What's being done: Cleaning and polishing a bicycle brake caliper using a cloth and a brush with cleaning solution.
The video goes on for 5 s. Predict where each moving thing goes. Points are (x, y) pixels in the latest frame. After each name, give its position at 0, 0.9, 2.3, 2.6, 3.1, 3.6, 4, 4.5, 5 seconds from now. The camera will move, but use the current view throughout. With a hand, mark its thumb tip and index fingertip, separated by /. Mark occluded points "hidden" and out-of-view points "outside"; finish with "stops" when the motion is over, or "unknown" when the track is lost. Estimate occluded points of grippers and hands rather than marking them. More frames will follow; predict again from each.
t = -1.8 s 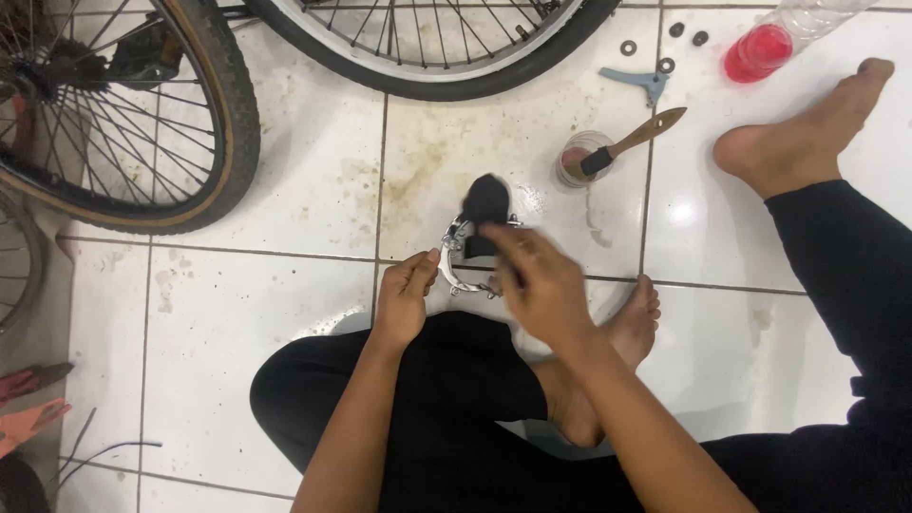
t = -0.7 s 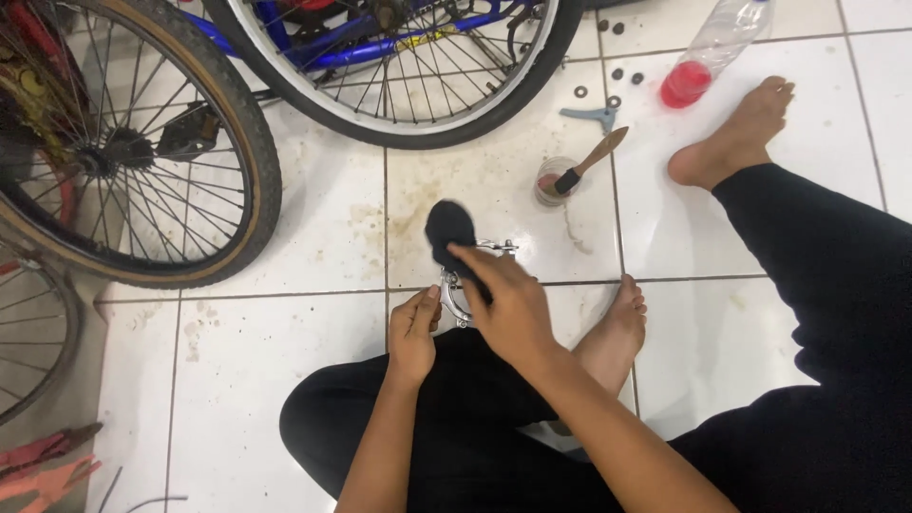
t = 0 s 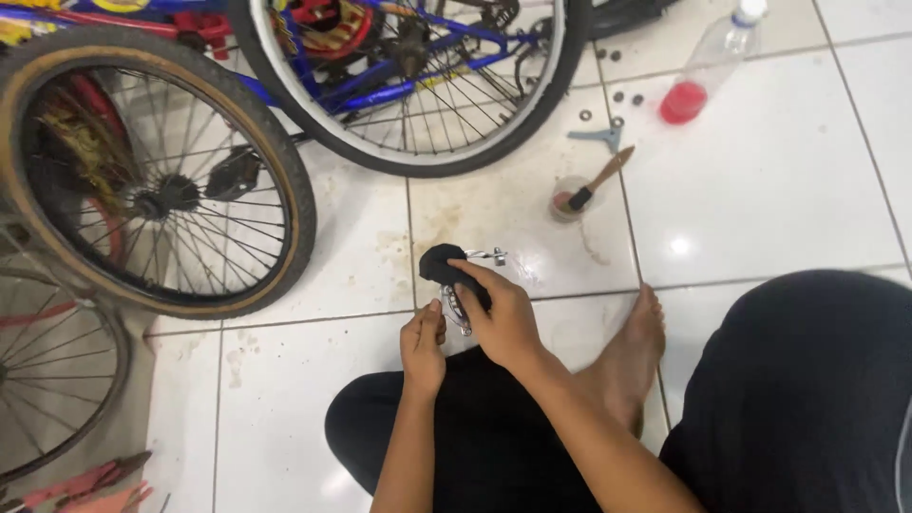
silver brake caliper: (459, 294) (483, 304) (481, 283) (480, 289) (488, 280) (476, 270) (448, 281) (439, 275) (432, 262)
black cloth: (447, 269) (492, 231) (470, 230) (480, 216) (475, 214) (496, 213) (483, 207) (473, 231) (437, 282)
left hand: (433, 302)/(443, 333) (448, 314)/(467, 348) (441, 286)/(471, 334) (437, 294)/(469, 339) (448, 285)/(479, 335) (439, 288)/(478, 329) (412, 306)/(453, 344) (392, 303)/(447, 326) (392, 311)/(442, 312)
right hand: (460, 288)/(453, 263) (517, 270)/(503, 231) (497, 264)/(473, 233) (513, 250)/(492, 219) (503, 249)/(484, 219) (517, 241)/(504, 208) (506, 236)/(494, 205) (499, 270)/(495, 241) (475, 293)/(452, 268)

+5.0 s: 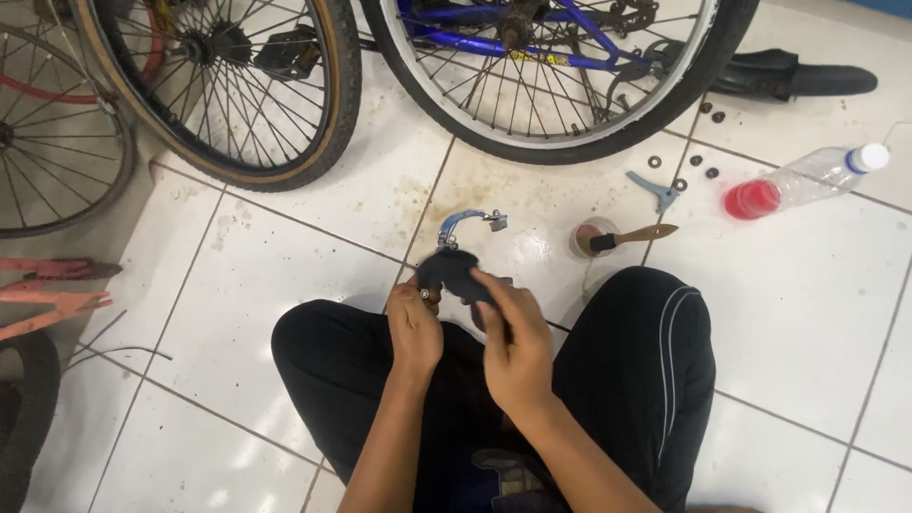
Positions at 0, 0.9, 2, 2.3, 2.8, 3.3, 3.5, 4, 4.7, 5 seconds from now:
silver brake caliper: (459, 245) (447, 263) (471, 290) (461, 293) (464, 286) (451, 282) (448, 284) (458, 294) (462, 290) (448, 276)
black cloth: (456, 275) (503, 292) (498, 246) (488, 254) (527, 262) (520, 248) (505, 262) (496, 286) (509, 275) (498, 285)
left hand: (399, 272)/(443, 296) (410, 280)/(440, 321) (449, 298)/(462, 338) (439, 299)/(455, 337) (431, 301)/(449, 339) (419, 301)/(436, 336) (417, 300)/(432, 337) (424, 290)/(434, 327) (437, 303)/(449, 336) (422, 296)/(435, 330)
right hand: (485, 303)/(477, 270) (516, 301)/(522, 275) (502, 286)/(507, 251) (511, 281)/(508, 249) (545, 269)/(552, 243) (530, 267)/(535, 238) (513, 271)/(515, 245) (526, 274)/(516, 265) (512, 278)/(545, 248) (522, 265)/(526, 247)

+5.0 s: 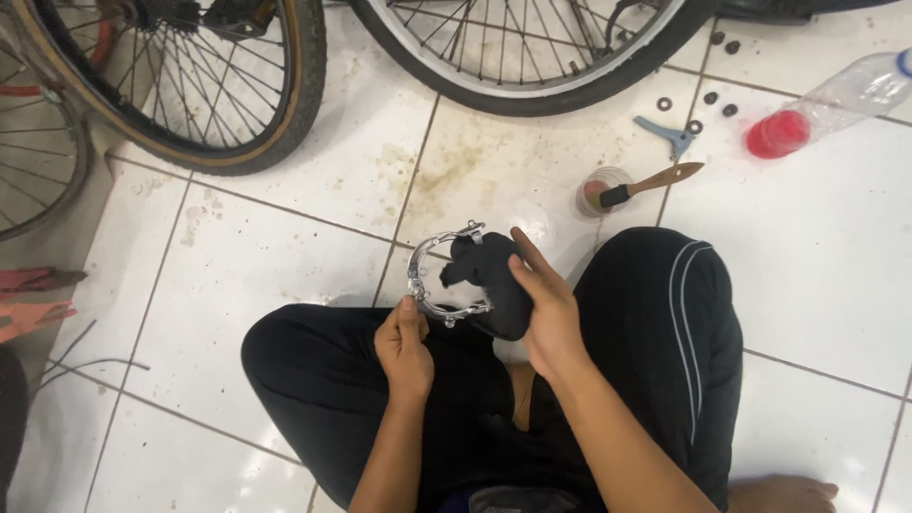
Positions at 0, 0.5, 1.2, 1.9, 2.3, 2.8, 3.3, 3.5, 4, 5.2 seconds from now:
silver brake caliper: (432, 274) (405, 265) (399, 258) (442, 285) (450, 285) (437, 277) (419, 257) (443, 244) (427, 234) (447, 269)
black cloth: (489, 279) (484, 249) (462, 271) (476, 231) (467, 227) (456, 246) (435, 251) (417, 263) (412, 267) (461, 265)
left hand: (405, 300)/(424, 337) (359, 267)/(387, 305) (359, 265)/(385, 300) (415, 277)/(427, 323) (406, 285)/(419, 329) (410, 265)/(426, 311) (399, 263)/(422, 301) (391, 268)/(426, 294) (384, 260)/(424, 277) (426, 263)/(430, 306)
right hand: (514, 256)/(518, 230) (495, 273)/(491, 245) (472, 286)/(463, 256) (469, 276)/(473, 235) (456, 292)/(449, 256) (458, 289)/(468, 252) (436, 302)/(440, 252) (429, 305)/(440, 248) (438, 308)/(426, 262) (480, 275)/(472, 245)

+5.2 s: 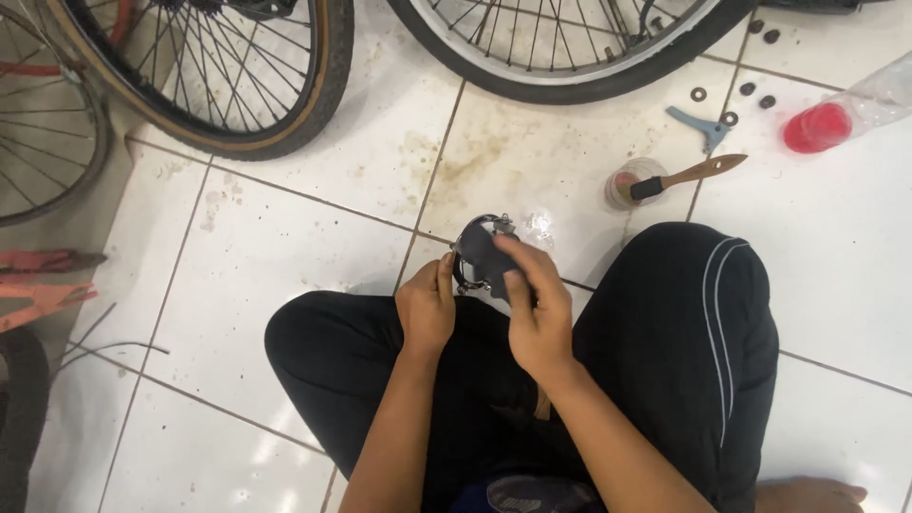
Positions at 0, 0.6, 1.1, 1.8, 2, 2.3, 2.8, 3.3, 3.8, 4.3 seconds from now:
silver brake caliper: (467, 259) (452, 244) (435, 235) (467, 254) (469, 253) (473, 244) (462, 251) (461, 294) (443, 284) (425, 270)
black cloth: (487, 256) (507, 260) (551, 250) (482, 281) (487, 279) (491, 272) (483, 285) (505, 233) (503, 247) (485, 255)
left hand: (447, 252)/(449, 296) (421, 249)/(440, 266) (397, 245)/(417, 286) (423, 249)/(446, 287) (423, 242)/(432, 236) (447, 231)/(445, 237) (460, 273)/(473, 259) (483, 273)/(477, 290) (459, 253)/(458, 275) (438, 243)/(440, 264)
right hand: (507, 267)/(499, 236) (527, 252)/(534, 220) (564, 248)/(566, 227) (498, 263)/(489, 263) (499, 269)/(488, 266) (487, 276)/(482, 273) (464, 291)/(468, 283) (502, 268)/(499, 226) (485, 281)/(493, 242) (467, 297)/(471, 255)

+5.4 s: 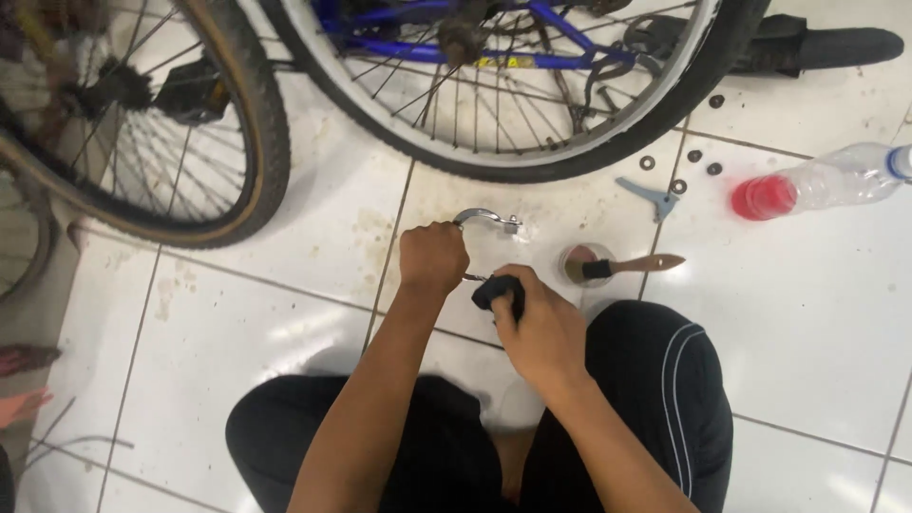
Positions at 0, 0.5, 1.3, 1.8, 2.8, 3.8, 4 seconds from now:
silver brake caliper: (477, 237) (461, 225) stops
black cloth: (499, 295) (486, 285) (462, 344) (472, 315) (505, 335) stops
black brake caliper: (606, 86) (606, 86) (606, 86) (606, 86) (606, 86) (593, 111) (605, 130)
left hand: (449, 241)/(444, 252) (434, 230)/(424, 239) (351, 267)/(373, 276) (462, 325)/(458, 311) (633, 228)/(635, 184) (647, 220)/(639, 175) (638, 228)/(629, 183)
right hand: (505, 294)/(501, 275) (486, 285)/(485, 267) (438, 384)/(416, 359) (476, 345)/(457, 324) (675, 221)/(692, 170) (594, 187)/(596, 149) (607, 202)/(612, 173)

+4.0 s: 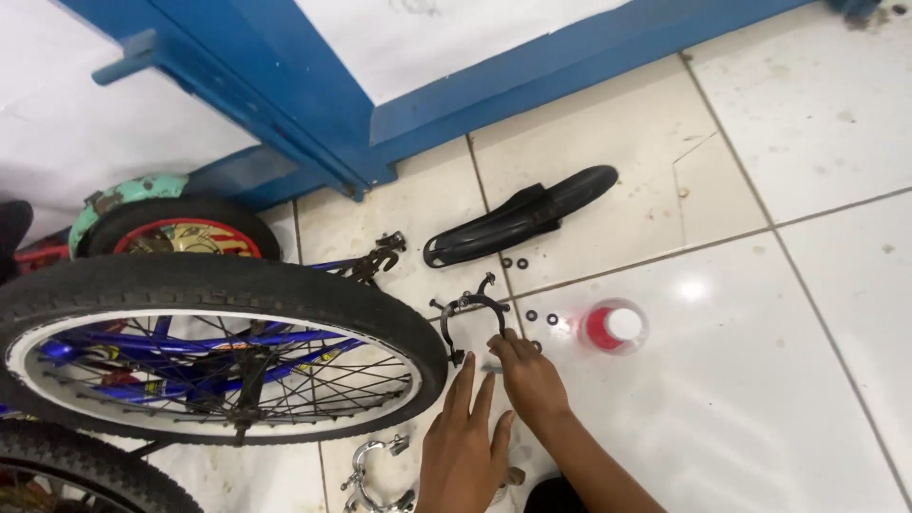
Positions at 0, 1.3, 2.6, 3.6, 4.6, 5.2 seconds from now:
black brake caliper: (473, 313) outside outside (454, 512) (459, 499) (459, 502)
wooden-handled paintbrush: (513, 476) (513, 476) (513, 476) (531, 458) (538, 497) (531, 495)
left hand: (509, 419)/(488, 380) outside outside outside (446, 512)/outside (448, 512)/outside
right hand: (507, 365)/(496, 343) outside outside/(465, 502) (517, 480)/(549, 457) (553, 502)/(553, 504) (538, 492)/(547, 500)

